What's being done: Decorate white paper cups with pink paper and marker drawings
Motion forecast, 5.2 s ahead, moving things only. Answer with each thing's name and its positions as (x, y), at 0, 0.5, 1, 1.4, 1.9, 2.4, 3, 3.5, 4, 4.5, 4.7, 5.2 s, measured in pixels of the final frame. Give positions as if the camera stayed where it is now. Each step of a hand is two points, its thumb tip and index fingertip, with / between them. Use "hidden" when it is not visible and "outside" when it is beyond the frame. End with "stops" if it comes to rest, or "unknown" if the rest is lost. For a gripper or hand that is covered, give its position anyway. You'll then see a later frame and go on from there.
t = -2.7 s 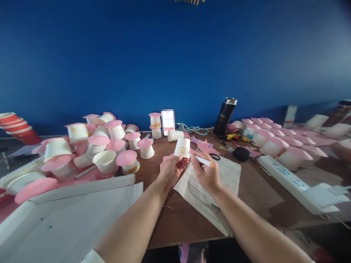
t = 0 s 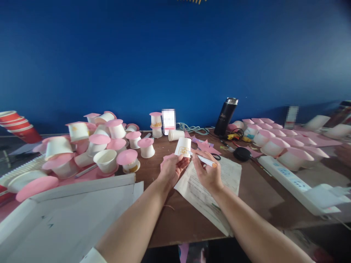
white paper cup with orange drawing: (183, 148) (183, 148) (183, 147) (179, 144) (176, 144) (178, 144) (182, 147) (183, 147) (183, 148) (179, 144) (179, 144) (181, 145)

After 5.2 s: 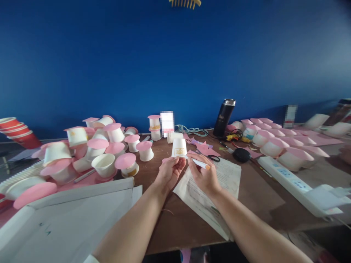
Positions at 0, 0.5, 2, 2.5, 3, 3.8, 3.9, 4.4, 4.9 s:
left hand: (179, 157)/(178, 157) (181, 158)/(179, 157) (187, 160)/(187, 162) (187, 159)/(187, 164) (188, 160)/(187, 165) (187, 158)/(186, 162) stops

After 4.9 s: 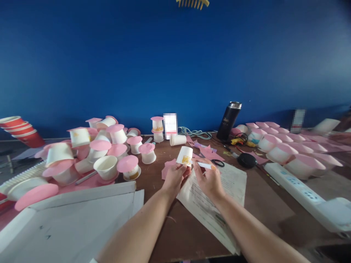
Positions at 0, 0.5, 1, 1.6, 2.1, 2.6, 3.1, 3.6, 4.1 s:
left hand: (190, 163)/(189, 165) (188, 163)/(187, 164) (187, 163)/(186, 162) (185, 163)/(184, 162) (183, 163)/(184, 161) (183, 164)/(183, 161) (183, 163)/(182, 161) (184, 163)/(184, 162) (186, 164)/(186, 163)

